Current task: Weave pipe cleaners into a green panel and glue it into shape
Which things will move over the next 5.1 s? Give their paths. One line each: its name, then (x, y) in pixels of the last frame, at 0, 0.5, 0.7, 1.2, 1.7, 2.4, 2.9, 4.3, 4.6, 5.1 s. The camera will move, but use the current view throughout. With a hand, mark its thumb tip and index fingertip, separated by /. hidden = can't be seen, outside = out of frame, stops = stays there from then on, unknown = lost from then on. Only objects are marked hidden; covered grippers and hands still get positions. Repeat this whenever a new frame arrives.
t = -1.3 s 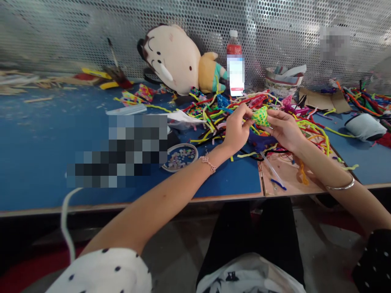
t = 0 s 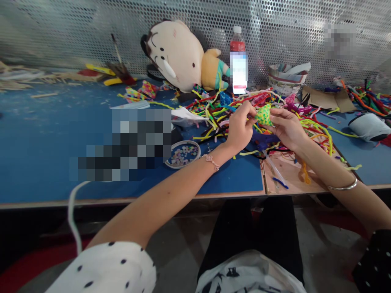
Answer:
green and yellow woven pipe cleaner panel: (264, 116) (265, 114) (265, 113) (273, 107) (273, 106) (269, 109) (264, 115) stops
left hand: (255, 117)/(256, 116) (258, 118)/(256, 117) (259, 118)/(258, 117) (255, 108)/(254, 111) (252, 104)/(248, 111) (245, 113)/(249, 108) (267, 121)/(270, 107) (265, 119)/(263, 117) (265, 120)/(264, 116) (264, 121)/(262, 118)
right hand: (267, 117)/(269, 113) (269, 114)/(270, 110) (270, 113)/(272, 109) (278, 108)/(280, 105) (279, 107)/(279, 102) (274, 110)/(273, 105) (270, 119)/(261, 111) (267, 120)/(263, 118) stops

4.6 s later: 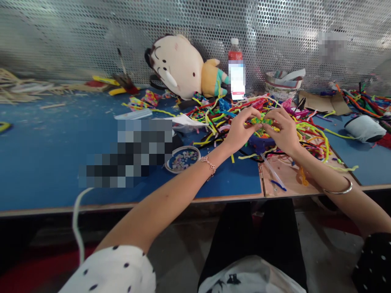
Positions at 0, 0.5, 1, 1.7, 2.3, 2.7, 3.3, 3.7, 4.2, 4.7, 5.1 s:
green and yellow woven pipe cleaner panel: (261, 120) (261, 122) (261, 121) (262, 120) (261, 122) (261, 122) (261, 122) (260, 121) (261, 122) (261, 121) (255, 114)
left hand: (262, 124)/(261, 120) (261, 125)/(259, 123) (259, 125)/(258, 124) (260, 125)/(258, 118) (261, 123)/(257, 123) (261, 124)/(256, 123) (260, 124)/(257, 124) (261, 125)/(257, 115) (258, 125)/(258, 110) (257, 125)/(257, 113) (248, 115)/(240, 106)
right hand: (264, 125)/(260, 122) (264, 126)/(260, 124) (263, 126)/(261, 125) (264, 125)/(261, 123) (265, 125)/(261, 124) (265, 126)/(262, 125) (264, 126)/(261, 125) (265, 126)/(261, 124) (265, 125)/(262, 124) (264, 124)/(262, 121) (263, 124)/(270, 104)

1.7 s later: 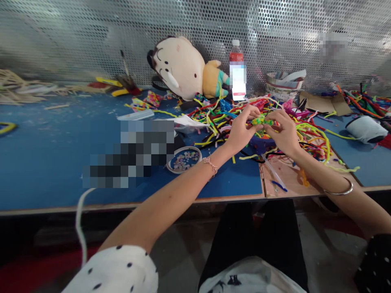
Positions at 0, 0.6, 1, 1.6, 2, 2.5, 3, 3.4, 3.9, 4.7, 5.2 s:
green and yellow woven pipe cleaner panel: (263, 120) (262, 122) (262, 122) (262, 123) (261, 122) (262, 122) (262, 121) (257, 115) (241, 104) (258, 114) (248, 106)
left hand: (261, 126)/(259, 118) (262, 124)/(258, 123) (262, 124)/(257, 124) (261, 125)/(258, 124) (262, 125)/(258, 116) (259, 126)/(259, 111) (257, 125)/(258, 114) (248, 116)/(241, 107) (234, 111)/(234, 104) (250, 116)/(247, 107) (240, 108)/(235, 104)
right hand: (265, 126)/(262, 124) (266, 126)/(262, 125) (266, 127)/(263, 126) (265, 126)/(262, 126) (266, 126)/(262, 124) (266, 126)/(263, 124) (265, 125)/(263, 122) (264, 124)/(271, 105) (270, 115)/(271, 119) (266, 119)/(269, 126) (271, 116)/(275, 127)

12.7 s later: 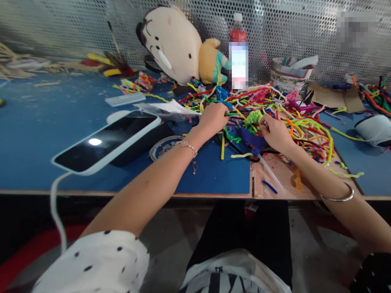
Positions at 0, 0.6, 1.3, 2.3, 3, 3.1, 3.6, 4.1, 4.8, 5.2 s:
green and yellow woven pipe cleaner panel: (254, 119) (254, 121) (252, 120) (256, 119) (256, 119) (257, 119) (258, 115) (259, 115) (259, 117) (261, 114)
left hand: (227, 118)/(229, 119) (222, 110)/(229, 101) (222, 96)/(237, 94) (225, 93)/(241, 94) (232, 109)/(247, 107) (233, 111)/(248, 108) (251, 118)/(254, 112) (251, 115)/(253, 116) (254, 119)/(252, 120) (257, 116)/(254, 112)
right hand: (262, 127)/(257, 126) (263, 121)/(262, 123) (265, 105)/(252, 127) (269, 102)/(269, 117) (266, 121)/(257, 116) (267, 119)/(260, 116) (267, 114)/(263, 112) (256, 118)/(254, 112) (259, 120)/(254, 119) (261, 117)/(258, 116)

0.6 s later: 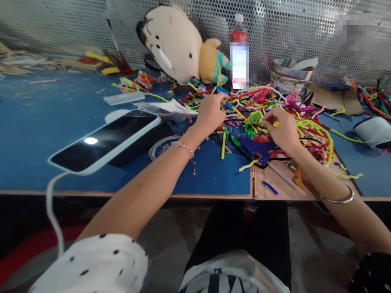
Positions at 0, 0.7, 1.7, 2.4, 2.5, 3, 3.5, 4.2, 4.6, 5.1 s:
green and yellow woven pipe cleaner panel: (254, 121) (253, 121) (257, 120) (256, 120) (258, 120) (259, 116) (260, 116) (260, 118) (262, 115) (263, 112)
left hand: (222, 110)/(230, 101) (223, 96)/(238, 95) (226, 93)/(242, 95) (233, 109)/(248, 108) (233, 112)/(249, 109) (252, 119)/(254, 112) (252, 116)/(253, 116) (254, 120)/(253, 120) (258, 116)/(255, 112) (248, 101)/(248, 106)
right hand: (263, 122)/(263, 124) (267, 106)/(253, 128) (270, 103)/(270, 118) (266, 122)/(258, 117) (267, 120)/(260, 117) (267, 115)/(263, 113) (257, 119)/(255, 113) (260, 121)/(255, 120) (261, 118)/(258, 116) (266, 114)/(265, 111)

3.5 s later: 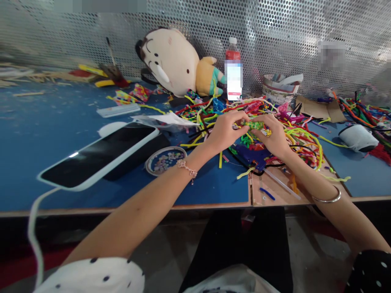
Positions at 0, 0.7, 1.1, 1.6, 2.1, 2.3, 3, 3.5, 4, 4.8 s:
green and yellow woven pipe cleaner panel: (255, 126) (255, 128) (257, 125) (258, 123) (258, 123) (257, 125) (260, 126) (253, 115) (256, 117) (254, 125)
left hand: (247, 126)/(248, 126) (250, 129)/(248, 130) (253, 127)/(250, 123) (243, 113)/(243, 118) (241, 116)/(246, 116) (255, 118)/(245, 131) (258, 131)/(253, 127) (246, 113)/(241, 121) (249, 120)/(248, 125) (255, 126)/(255, 123)
right hand: (252, 129)/(250, 123) (254, 130)/(250, 129) (256, 128)/(253, 126) (260, 124)/(259, 121) (263, 119)/(265, 117) (262, 121)/(263, 119) (265, 126)/(266, 120) (262, 122)/(259, 112) (258, 125)/(259, 121) (258, 130)/(254, 129)

